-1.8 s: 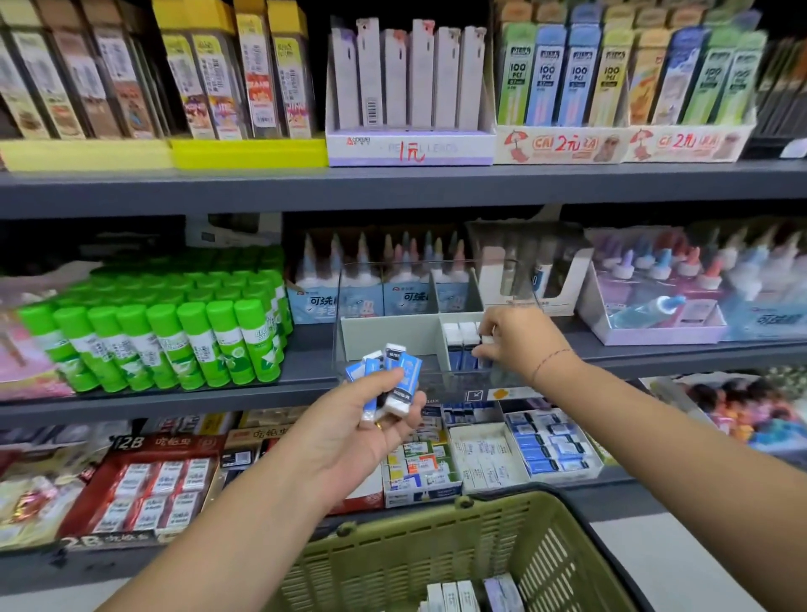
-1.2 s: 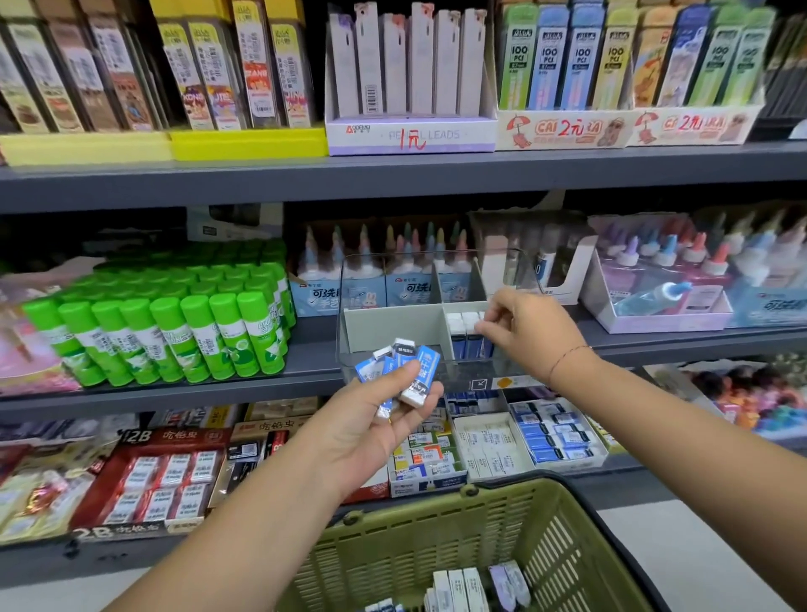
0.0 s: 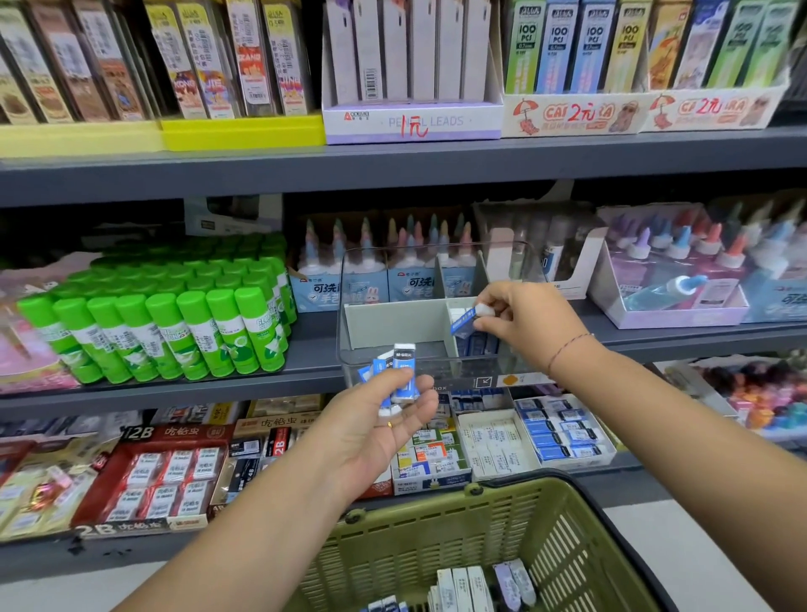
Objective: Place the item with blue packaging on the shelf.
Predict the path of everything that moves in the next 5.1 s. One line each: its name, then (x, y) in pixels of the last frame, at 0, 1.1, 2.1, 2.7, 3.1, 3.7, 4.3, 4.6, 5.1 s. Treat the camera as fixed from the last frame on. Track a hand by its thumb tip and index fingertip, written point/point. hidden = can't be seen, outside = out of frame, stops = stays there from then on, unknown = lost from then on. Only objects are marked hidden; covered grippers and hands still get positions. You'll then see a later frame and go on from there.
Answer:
bunch of blue erasers: (390, 375) (406, 379) (412, 387) (395, 387) (406, 394) (402, 387) hidden hidden hidden
blue-sleeved eraser: (403, 370) (415, 359) (481, 331) hidden hidden hidden hidden hidden hidden
blue-sleeved eraser: hidden hidden (431, 383) (498, 323) (499, 340) hidden hidden hidden hidden
blue-sleeved eraser: hidden hidden hidden hidden hidden (417, 384) (449, 322) (481, 337) (462, 333)
blue-sleeved eraser: hidden hidden hidden hidden hidden (387, 383) (393, 385) (398, 394) (435, 387)
left hand: (419, 375)/(420, 375) (442, 381)/(438, 371) (447, 385)/(439, 383) (441, 364)/(420, 396) (420, 372)/(427, 389) (421, 366)/(430, 374) (381, 351)/(413, 363) (400, 363)/(417, 382) (423, 373)/(427, 368)
right hand: (472, 316)/(474, 307) (423, 343)/(431, 353) (472, 332)/(485, 327) (500, 307)/(505, 305) (487, 341)/(497, 322) (439, 322)/(452, 333) (454, 330)/(458, 327) (486, 327)/(480, 315) (459, 337)/(467, 335)

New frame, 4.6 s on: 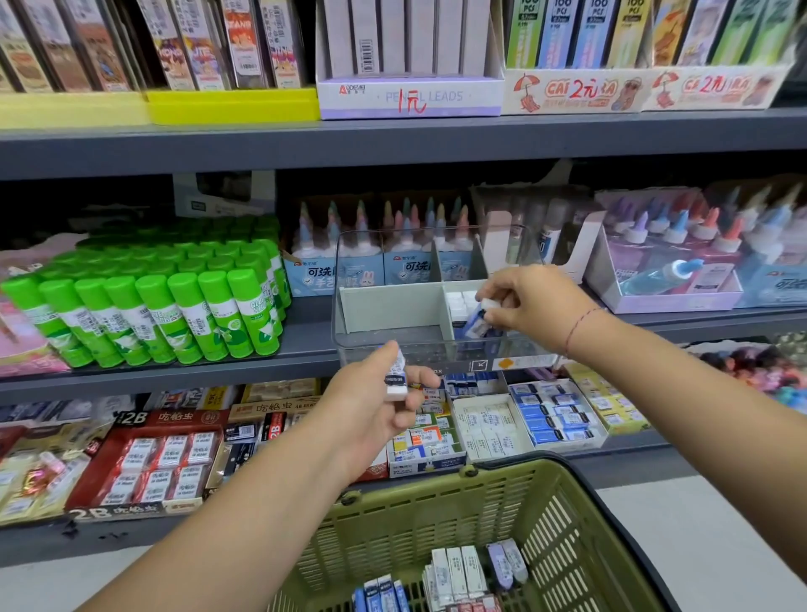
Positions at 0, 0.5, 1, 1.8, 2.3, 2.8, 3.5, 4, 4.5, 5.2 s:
blue-sleeved eraser: (479, 319) (460, 316) hidden hidden hidden hidden hidden hidden hidden hidden
blue-sleeved eraser: (396, 376) (432, 369) (478, 299) (482, 312) hidden hidden hidden hidden hidden hidden
bunch of blue erasers: (380, 596) (380, 596) (380, 596) (380, 596) (380, 596) (374, 593) (364, 600) (358, 583) (429, 456) (411, 402)
left hand: (397, 345)/(415, 364) (420, 355)/(425, 350) (406, 341)/(404, 327) (413, 390)/(406, 322) (279, 555)/(246, 498) (266, 551)/(230, 509) (263, 553)/(227, 514) (271, 559)/(230, 512) (421, 406)/(461, 414) (443, 383)/(443, 383)
right hand: (484, 310)/(478, 298) (457, 319)/(465, 317) (485, 291)/(491, 277) (479, 313)/(481, 309) (364, 587)/(400, 558) (349, 610)/(408, 582) outside/(381, 604) (335, 607)/(361, 559) (389, 491)/(401, 434) (456, 367)/(458, 350)

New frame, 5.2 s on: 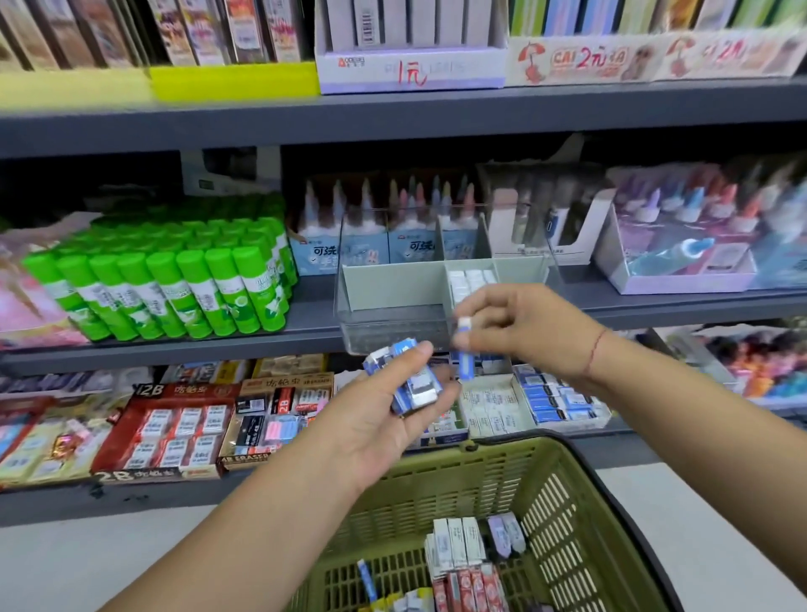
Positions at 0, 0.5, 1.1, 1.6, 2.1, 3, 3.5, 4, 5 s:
bunch of blue erasers: (405, 375) (401, 366) (415, 370) (401, 375) (407, 374) (424, 374) (410, 368) (415, 372) (414, 374)
blue-sleeved eraser: (464, 348) (467, 301) (461, 314) hidden hidden hidden hidden hidden hidden
blue-sleeved eraser: hidden hidden (438, 362) (444, 363) (502, 299) (482, 313) hidden hidden hidden
blue-sleeved eraser: hidden hidden hidden hidden hidden (444, 365) (504, 293) (510, 290) (500, 298)
left hand: (438, 358)/(440, 359) (421, 332)/(430, 349) (446, 356)/(449, 356) (433, 366)/(438, 366) (436, 377)/(433, 373) (454, 372)/(449, 368) (444, 363)/(438, 358) (449, 369)/(442, 367) (450, 369)/(444, 366)
right hand: (453, 343)/(456, 327) (467, 296)/(465, 293) (454, 300)/(459, 309) (426, 372)/(438, 361) (505, 299)/(502, 290) (477, 296)/(478, 298) (504, 272)/(509, 269) (498, 269)/(507, 272) (483, 292)/(496, 274)

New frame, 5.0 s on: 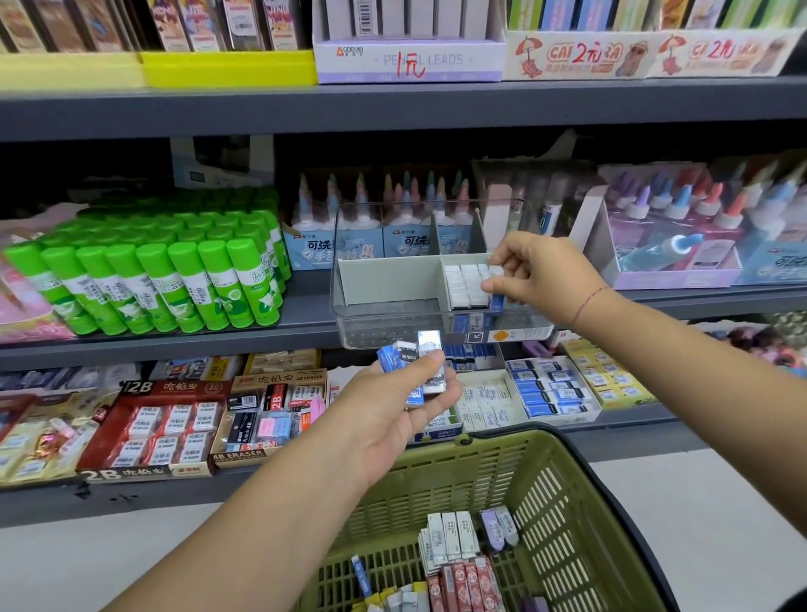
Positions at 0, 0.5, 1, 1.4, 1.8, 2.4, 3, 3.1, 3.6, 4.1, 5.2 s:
bunch of blue erasers: (412, 366) (412, 366) (418, 360) (396, 355) (397, 353) (377, 327) (378, 336) (382, 339) (398, 345) (433, 350) hidden
blue-sleeved eraser: (496, 291) (493, 313) hidden hidden hidden hidden hidden hidden hidden hidden hidden
blue-sleeved eraser: (431, 361) (432, 362) (439, 353) (483, 271) (484, 287) (467, 291) (463, 303) (463, 308) hidden hidden hidden
blue-sleeved eraser: hidden hidden hidden hidden hidden hidden hidden hidden (408, 345) (452, 348) (483, 314)
blue-sleeved eraser: hidden hidden hidden hidden hidden hidden hidden hidden (386, 343) (423, 350) (370, 328)
left hand: (448, 361)/(442, 358) (447, 361)/(440, 359) (453, 356)/(450, 351) (419, 337)/(429, 347) (419, 341)/(429, 349) (397, 315)/(402, 311) (397, 322)/(400, 320) (401, 326)/(404, 325) (421, 330)/(428, 332) (459, 324)/(470, 329) (384, 294)/(404, 303)
right hand: (479, 286)/(492, 268) (485, 302)/(494, 297) (450, 303)/(448, 314) (491, 248)/(485, 270) (473, 297)/(486, 293) (456, 294)/(467, 285) (467, 296)/(467, 290) (472, 301)/(472, 289) (466, 320)/(464, 303) (457, 327)/(445, 325) (484, 309)/(477, 302)

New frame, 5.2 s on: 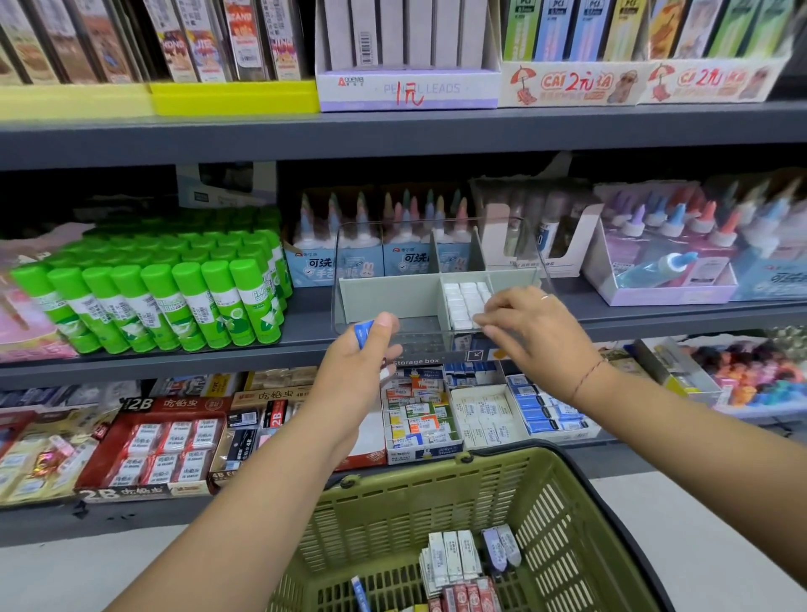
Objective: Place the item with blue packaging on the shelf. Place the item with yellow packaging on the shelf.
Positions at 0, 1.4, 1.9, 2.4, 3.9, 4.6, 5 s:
blue-sleeved eraser: (371, 344) (467, 278) (469, 279) hidden hidden hidden hidden
blue-sleeved eraser: (361, 594) (361, 594) (361, 594) (342, 586) (467, 288) stops
left hand: (384, 313)/(404, 321) (370, 404)/(352, 352) (262, 523)/(244, 477) (259, 531)/(238, 485) (429, 373)/(411, 314) (291, 508)/(257, 470) (294, 507)/(256, 472)
right hand: (484, 326)/(477, 319) (457, 284)/(459, 275) (366, 585)/(385, 580) (342, 580)/(351, 585) (465, 290)/(465, 280) outside/(396, 607) outside/(368, 593)

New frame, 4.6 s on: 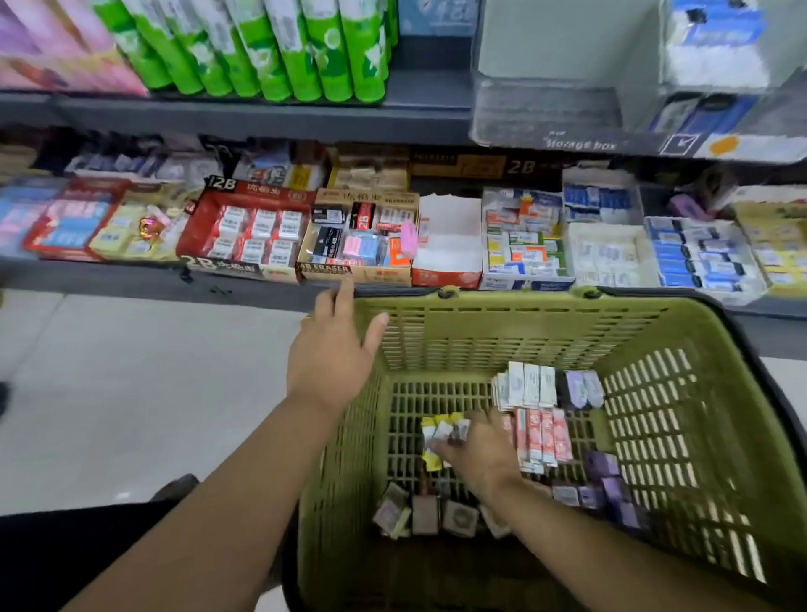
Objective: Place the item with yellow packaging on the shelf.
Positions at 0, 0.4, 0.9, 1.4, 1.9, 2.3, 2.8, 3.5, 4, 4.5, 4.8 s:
bunch of yellow-and-grey erasers: (445, 438) (434, 436) (442, 452) (427, 449) (447, 409) (547, 283) (644, 195) (661, 138) (643, 128) (658, 142) (662, 158)
yellow-and-grey eraser: hidden hidden hidden hidden hidden hidden hidden (706, 117) (752, 79) outside outside
left hand: (381, 310)/(345, 269) (384, 309)/(344, 270) (383, 310)/(344, 272) (382, 314)/(343, 275) (410, 326)/(381, 277) (564, 186)/(609, 243) (688, 71)/(786, 124) (696, 46)/(743, 100) outside/(772, 44) (744, 29)/(732, 80) (746, 46)/(734, 99)
right hand: (428, 440)/(463, 416) (397, 450)/(436, 400) (399, 471)/(422, 418) (411, 462)/(416, 441) (418, 397)/(435, 381) (501, 241)/(494, 241) (695, 71)/(591, 126) (696, 134)/(647, 53) (773, 14)/outside outside outside

